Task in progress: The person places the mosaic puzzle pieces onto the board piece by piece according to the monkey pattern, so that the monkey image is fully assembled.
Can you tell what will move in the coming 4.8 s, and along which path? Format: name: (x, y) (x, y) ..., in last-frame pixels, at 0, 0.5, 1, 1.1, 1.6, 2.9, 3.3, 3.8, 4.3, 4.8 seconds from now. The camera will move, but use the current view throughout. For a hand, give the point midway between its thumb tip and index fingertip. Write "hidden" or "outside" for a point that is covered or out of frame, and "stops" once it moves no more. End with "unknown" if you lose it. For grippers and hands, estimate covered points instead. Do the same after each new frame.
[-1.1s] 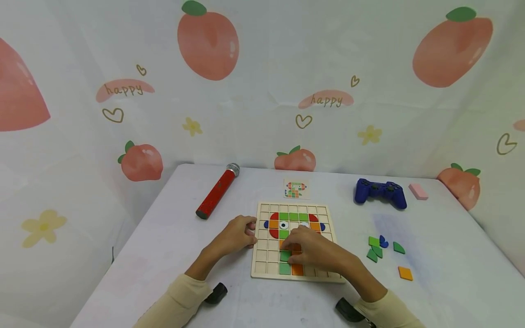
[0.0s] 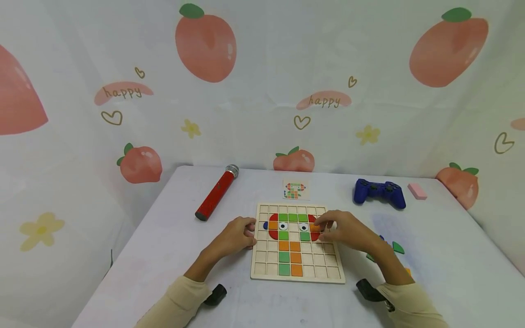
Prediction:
lime green square tile: (372, 241) (372, 241) (372, 241) (371, 241) (370, 234) (336, 229) (319, 235) (296, 241) (282, 247) (277, 250)
right hand: (315, 234) (347, 231) (363, 237) (364, 236) (368, 236) (335, 233) (317, 239) (294, 246) (279, 251) (274, 255)

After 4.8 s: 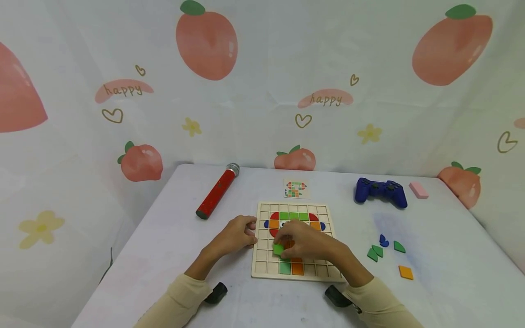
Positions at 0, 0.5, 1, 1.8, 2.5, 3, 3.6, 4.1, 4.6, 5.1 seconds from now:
green quarter-circle tile: (399, 246) (399, 246) (399, 246) (399, 246) (399, 246) (399, 246) (398, 245) (377, 245) (343, 245) (319, 249)
right hand: (275, 254) (269, 258) (270, 259) (317, 249) (374, 248) (394, 247) (396, 249) (375, 248) (341, 249) (315, 253)

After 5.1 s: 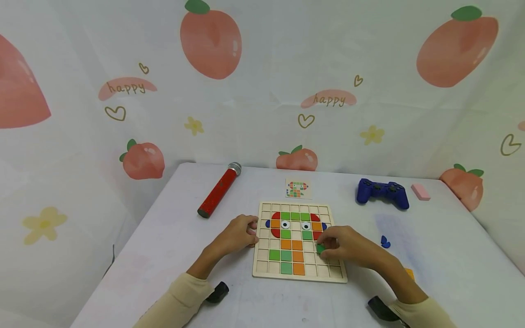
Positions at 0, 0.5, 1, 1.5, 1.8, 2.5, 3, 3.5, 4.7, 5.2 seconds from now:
green quarter-circle tile: (321, 249) (310, 254) stops
green quarter-circle tile: (379, 251) (379, 251) (379, 251) (379, 251) (379, 251) (379, 251) (379, 251) (376, 247) (337, 242) (308, 244)
right hand: (317, 254) (305, 258) (304, 261) (315, 256) (333, 248) (369, 246) (376, 252) (374, 250) (334, 245) (305, 248)

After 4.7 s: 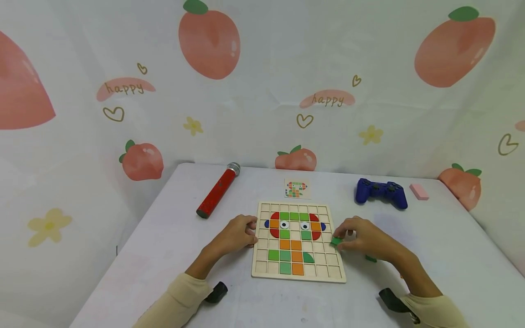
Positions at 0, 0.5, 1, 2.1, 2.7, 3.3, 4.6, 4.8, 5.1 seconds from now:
green quarter-circle tile: (336, 241) (307, 244) (287, 243) (274, 245) stops
right hand: (333, 245) (304, 248) (283, 248) (270, 248) (282, 247) (331, 248) (396, 269) (400, 272) (405, 276)

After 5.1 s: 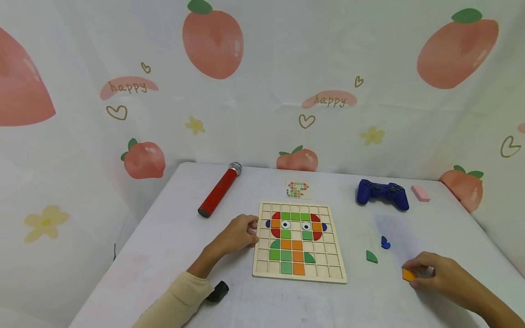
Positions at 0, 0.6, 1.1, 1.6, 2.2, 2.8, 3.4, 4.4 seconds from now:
orange square tile: (409, 274) (391, 265) (355, 253) (323, 250) (288, 257) (275, 263) stops
right hand: (406, 277) (388, 269) (351, 259) (318, 255) (282, 261) (268, 269) (268, 272) (305, 241)

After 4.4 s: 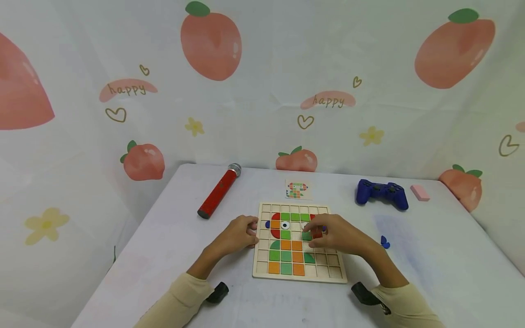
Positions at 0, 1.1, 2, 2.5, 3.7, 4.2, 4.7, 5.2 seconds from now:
green quarter-circle tile: hidden (371, 255) (367, 254) (368, 254) (322, 244) (295, 251) (273, 260) (264, 264)
right hand: (304, 241) (366, 257) (365, 254) (366, 256) (319, 249) (292, 254) (269, 264) (259, 269)

